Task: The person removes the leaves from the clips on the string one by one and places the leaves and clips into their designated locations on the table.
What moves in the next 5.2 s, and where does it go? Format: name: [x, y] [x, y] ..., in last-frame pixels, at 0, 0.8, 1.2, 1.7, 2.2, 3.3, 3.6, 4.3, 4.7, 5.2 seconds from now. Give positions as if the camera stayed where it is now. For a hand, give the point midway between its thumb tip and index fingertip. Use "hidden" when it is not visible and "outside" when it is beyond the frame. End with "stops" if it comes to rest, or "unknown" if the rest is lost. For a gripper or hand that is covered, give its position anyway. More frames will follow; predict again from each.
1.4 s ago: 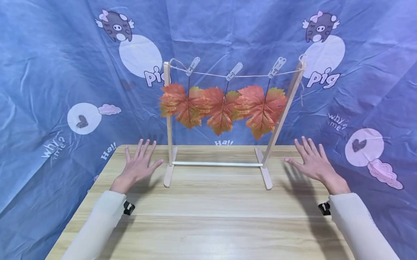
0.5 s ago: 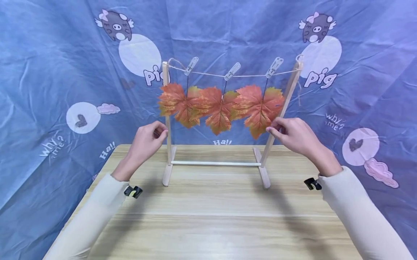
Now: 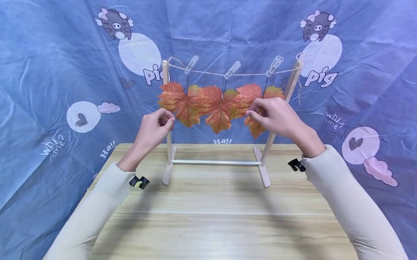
orange maple leaf: [185, 103] [185, 103] [185, 103] [185, 103] [187, 107] [185, 107] [183, 107] [177, 110] [173, 113] [174, 123]
white plastic clip: [192, 64] [192, 64] [192, 64] [191, 64] [190, 67] [192, 60] [197, 57] [215, 48] [227, 53] [247, 62]
left hand: [176, 118] [178, 94] [180, 77] [190, 74] [192, 78] [191, 75] [189, 75] [178, 78] [173, 82] [172, 92]
right hand: [254, 114] [224, 86] [210, 64] [197, 51] [193, 59] [200, 47] [204, 45] [223, 38] [236, 44] [254, 54]

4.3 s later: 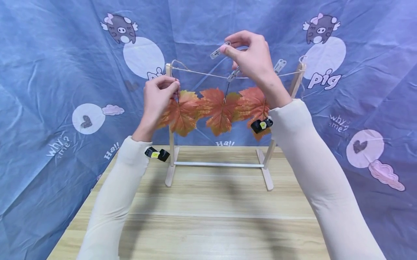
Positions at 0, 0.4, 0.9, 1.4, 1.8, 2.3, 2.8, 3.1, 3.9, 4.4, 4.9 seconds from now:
orange maple leaf: [180, 113] [176, 116] [177, 126] [184, 132] [188, 141] [192, 152] [195, 161] [196, 165] [198, 171] [201, 177] [204, 182]
white plastic clip: [218, 51] [230, 56] [251, 65] [258, 76] [263, 89] [267, 106] [272, 119] [276, 125] [292, 137] [292, 145] [289, 154]
left hand: [181, 81] [176, 85] [175, 95] [177, 103] [181, 115] [181, 127] [182, 139] [183, 144] [185, 153] [187, 159] [192, 167]
right hand: [226, 41] [238, 48] [257, 58] [268, 69] [271, 87] [274, 106] [279, 119] [282, 125] [298, 140] [297, 146] [295, 157]

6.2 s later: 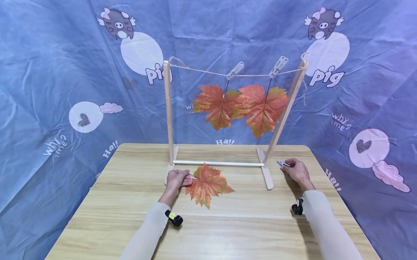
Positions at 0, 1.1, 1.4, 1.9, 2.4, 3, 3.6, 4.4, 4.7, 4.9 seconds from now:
left hand: [192, 174] [188, 156] [189, 150] [194, 136] [202, 121] [213, 102] [226, 85] [234, 81] stops
right hand: [291, 166] [292, 138] [292, 129] [287, 116] [272, 102] [258, 78] [244, 59] [238, 61] stops

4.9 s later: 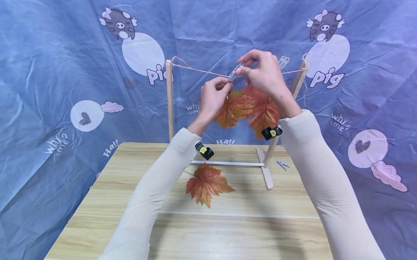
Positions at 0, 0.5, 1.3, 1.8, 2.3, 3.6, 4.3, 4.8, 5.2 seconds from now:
orange maple leaf: [226, 108] [226, 109] [223, 115] [219, 115] [217, 118] [206, 133] [203, 144] [204, 154] [204, 160]
white plastic clip: [236, 72] [237, 68] [243, 61] [247, 65] [253, 70] [272, 90] [278, 97] [282, 107] [287, 118]
left hand: [236, 81] [237, 80] [233, 81] [226, 81] [220, 84] [202, 103] [199, 115] [198, 126] [199, 133]
right hand: [241, 64] [244, 59] [251, 53] [255, 56] [261, 64] [280, 86] [287, 94] [290, 106] [295, 117]

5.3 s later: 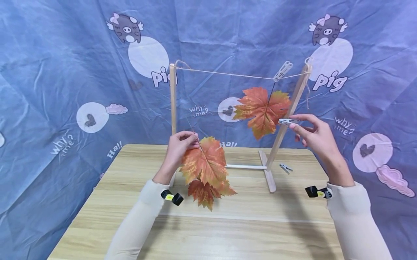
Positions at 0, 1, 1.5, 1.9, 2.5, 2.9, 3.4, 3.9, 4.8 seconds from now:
orange maple leaf: [205, 162] [207, 179] [210, 186] [211, 188] [211, 189] stops
white plastic clip: [288, 122] [294, 138] [291, 147] [288, 154] [286, 164] [284, 168] [282, 171] stops
left hand: [201, 135] [203, 155] [204, 164] [204, 167] [204, 172] [205, 175] [205, 176] [203, 176] [198, 168]
right hand: [296, 122] [300, 140] [297, 149] [294, 156] [292, 165] [290, 171] [290, 174] [288, 175] [291, 165]

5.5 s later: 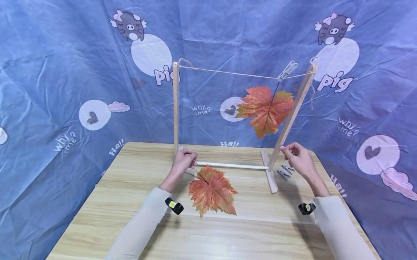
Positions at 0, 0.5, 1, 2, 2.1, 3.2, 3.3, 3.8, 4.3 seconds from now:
left hand: [200, 156] [206, 147] [216, 137] [245, 109] [251, 105] [279, 88] [281, 87] [285, 84] [286, 85]
right hand: [289, 150] [286, 140] [286, 129] [287, 96] [288, 92] [299, 57] [297, 58] [292, 62] [295, 64]

